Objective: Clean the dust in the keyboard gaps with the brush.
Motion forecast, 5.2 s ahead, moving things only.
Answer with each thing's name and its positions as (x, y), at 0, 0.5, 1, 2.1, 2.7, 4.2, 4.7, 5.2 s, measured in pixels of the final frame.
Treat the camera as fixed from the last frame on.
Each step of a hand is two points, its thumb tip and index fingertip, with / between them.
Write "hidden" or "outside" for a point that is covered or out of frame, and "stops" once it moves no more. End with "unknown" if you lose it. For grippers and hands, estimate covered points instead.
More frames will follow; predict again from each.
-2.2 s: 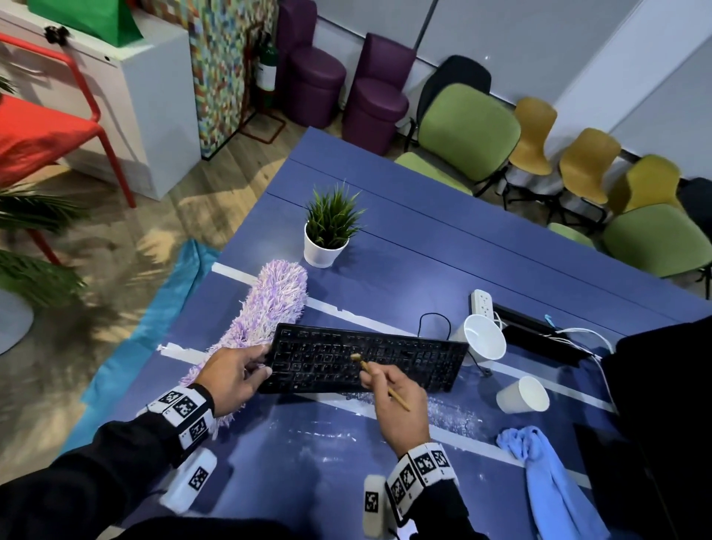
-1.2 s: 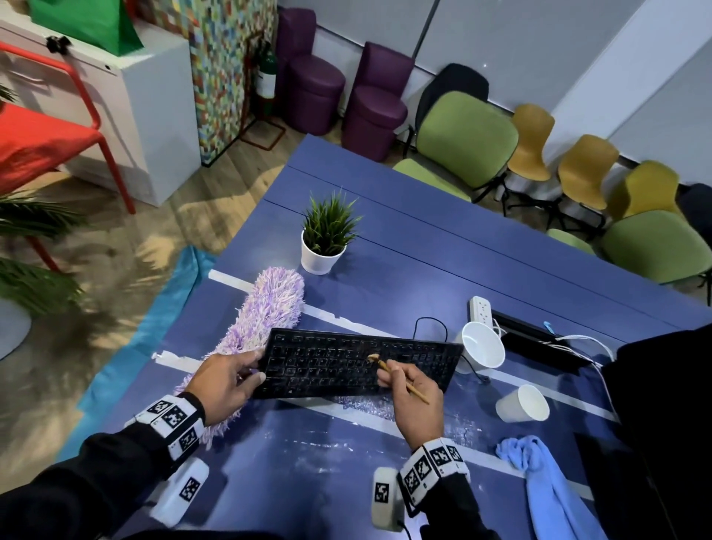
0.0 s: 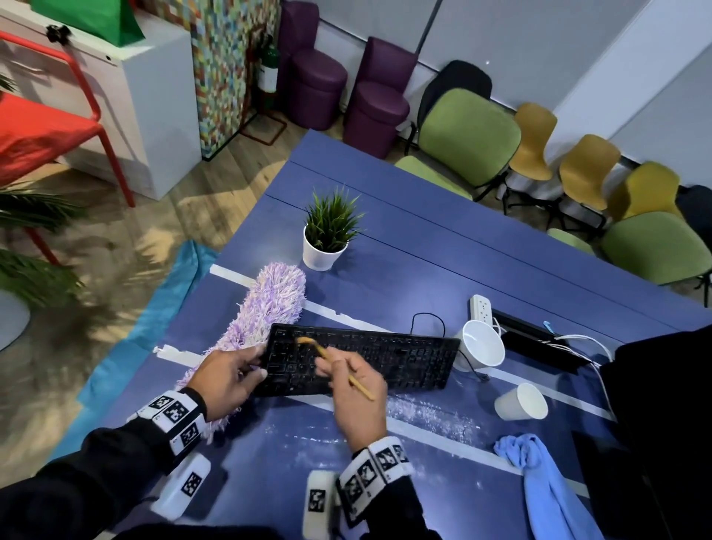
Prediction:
black keyboard: (356, 362) (358, 359) (358, 358) (354, 364) (363, 369) (366, 358) stops
small wooden-handled brush: (338, 369) (373, 393) (315, 395) (387, 397) (410, 396) (440, 391) (427, 394) (426, 412)
left hand: (264, 370)/(272, 345) (266, 369)/(266, 344) (266, 369)/(268, 346) (269, 363)/(263, 355) (270, 368)/(286, 359) (268, 357)/(264, 341) (273, 352)/(274, 336) (279, 353)/(286, 343)
right hand: (336, 357)/(324, 352) (369, 382)/(359, 378) (310, 382)/(296, 386) (385, 388)/(374, 386) (410, 386)/(400, 391) (435, 383)/(423, 380) (423, 388)/(412, 389) (419, 404)/(412, 405)

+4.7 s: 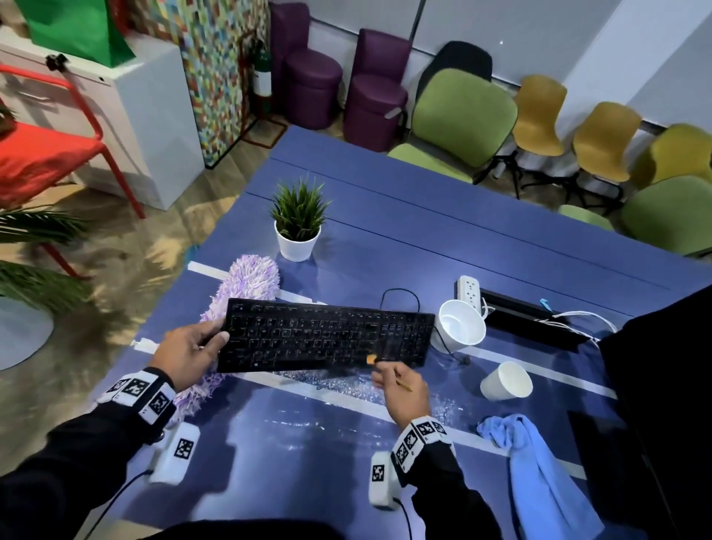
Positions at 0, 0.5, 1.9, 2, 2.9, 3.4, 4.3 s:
small wooden-handled brush: (390, 374) (385, 391) (362, 378) (360, 383) (369, 378) (385, 368) (411, 351)
right hand: (386, 368)/(374, 369) (377, 384)/(371, 384) (358, 373)/(351, 379) (356, 379)/(348, 386) (362, 372)/(357, 372) (379, 363)/(372, 362) (404, 347)/(398, 349)

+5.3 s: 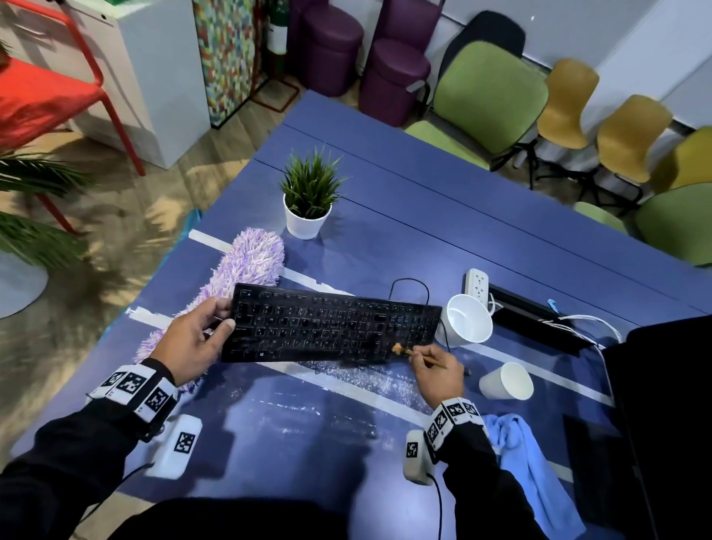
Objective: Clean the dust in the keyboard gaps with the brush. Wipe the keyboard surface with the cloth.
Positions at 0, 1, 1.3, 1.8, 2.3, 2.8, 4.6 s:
black keyboard: (332, 328) (331, 326) (331, 326) (328, 328) (326, 327) (324, 328) (319, 389)
small wooden-handled brush: (419, 356) (427, 359) (428, 349) (418, 349) (273, 381) (260, 376) (462, 458)
left hand: (234, 324)/(242, 312) (234, 321)/(240, 309) (234, 321)/(243, 309) (234, 323)/(240, 310) (230, 323)/(238, 312) (230, 324)/(236, 312) (199, 393)/(203, 388)
right hand: (414, 353)/(409, 352) (420, 357)/(415, 361) (421, 346)/(416, 347) (409, 347)/(404, 350) (264, 373)/(259, 374) (259, 372)/(250, 376) (487, 470)/(508, 464)

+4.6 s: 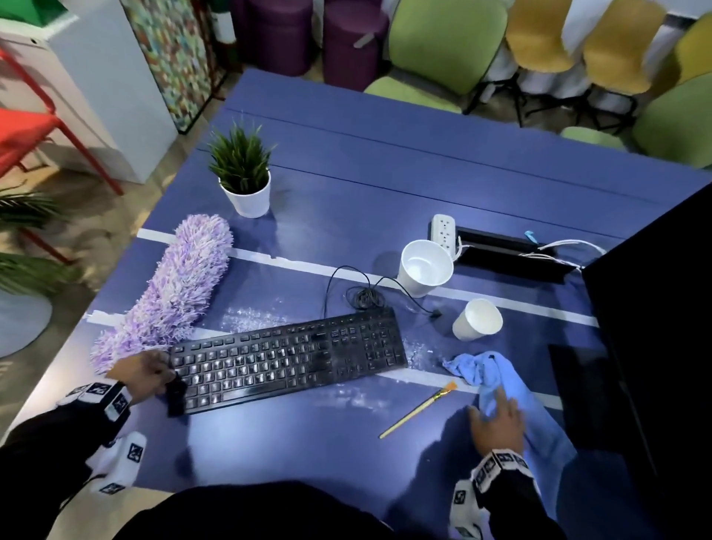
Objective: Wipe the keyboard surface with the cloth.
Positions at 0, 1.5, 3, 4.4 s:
light blue cloth: (521, 412) (321, 369) (379, 351) (389, 377)
left hand: (161, 380)/(163, 375) (255, 393)/(263, 337) stops
right hand: (467, 411)/(491, 402) (311, 386)/(316, 335) (395, 335)/(402, 312) (398, 386)/(405, 350)

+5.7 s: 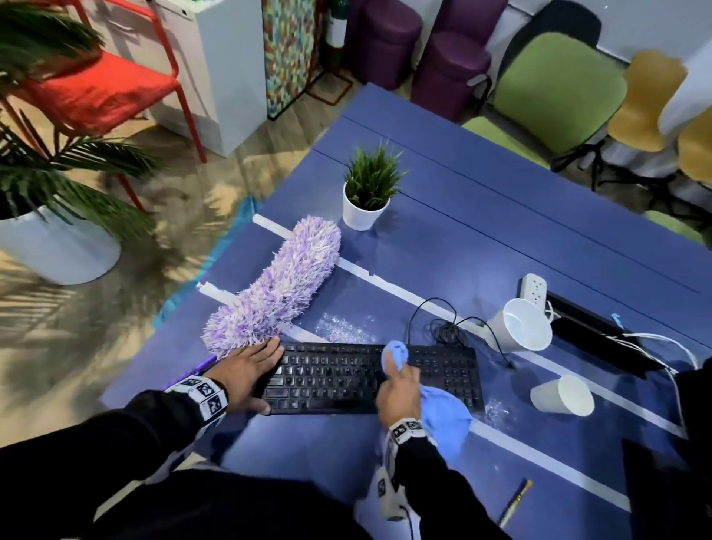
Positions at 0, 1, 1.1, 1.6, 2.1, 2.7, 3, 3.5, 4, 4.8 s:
black keyboard: (367, 379) (371, 373) (369, 372) (369, 373) (370, 375) (369, 374) (369, 375) (372, 375) (367, 377) (414, 385)
light blue cloth: (432, 406) (333, 392) (333, 397) (336, 404) (373, 412) (383, 408) (379, 409) (417, 395) (411, 409) (482, 370)
left hand: (272, 410)/(282, 344) (267, 415)/(271, 327) (268, 413)/(268, 324) (268, 415)/(278, 330) (268, 416)/(281, 329) (267, 414)/(284, 332) (267, 414)/(285, 332) (266, 415)/(285, 332) (269, 415)/(286, 331) (473, 358)/(483, 351)
right hand: (393, 385)/(386, 348) (273, 383)/(266, 362) (269, 402)/(259, 392) (275, 405)/(262, 395) (344, 440)/(327, 412) (401, 400)/(394, 367) (349, 398)/(337, 378) (415, 385)/(416, 364) (399, 393)/(405, 358) (481, 378)/(482, 364)

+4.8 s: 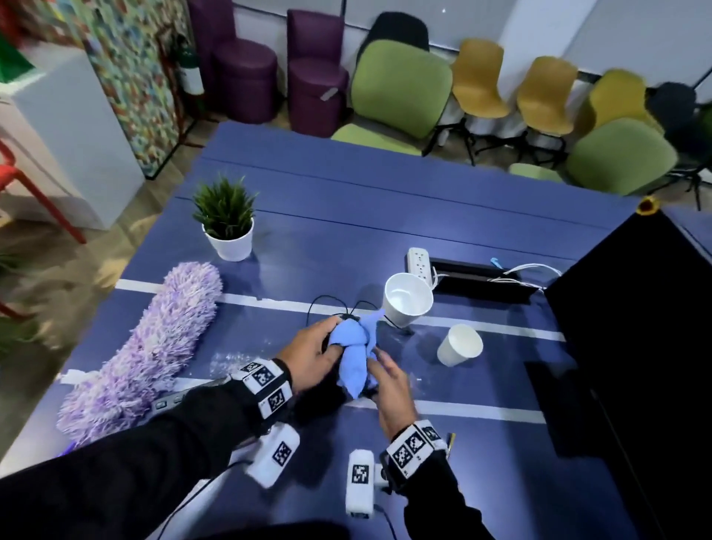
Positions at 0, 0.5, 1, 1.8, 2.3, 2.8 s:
black keyboard: (306, 395) (306, 395) (287, 387) (287, 390) (292, 414) (295, 414)
small wooden-handled brush: (449, 448) (449, 448) (449, 448) (439, 484) (445, 433) (430, 307)
light blue cloth: (355, 351) (436, 283) (405, 284) (409, 291) stops
left hand: (341, 343)/(350, 333) (336, 337)/(356, 322) (276, 402)/(281, 386) (285, 432)/(285, 350) (280, 451)/(304, 376) (239, 451)/(232, 376)
right hand: (362, 359)/(362, 345) (433, 286)/(422, 301) (402, 295)/(398, 299) (431, 460)/(448, 471) (435, 429)/(438, 446) (443, 300)/(439, 296)

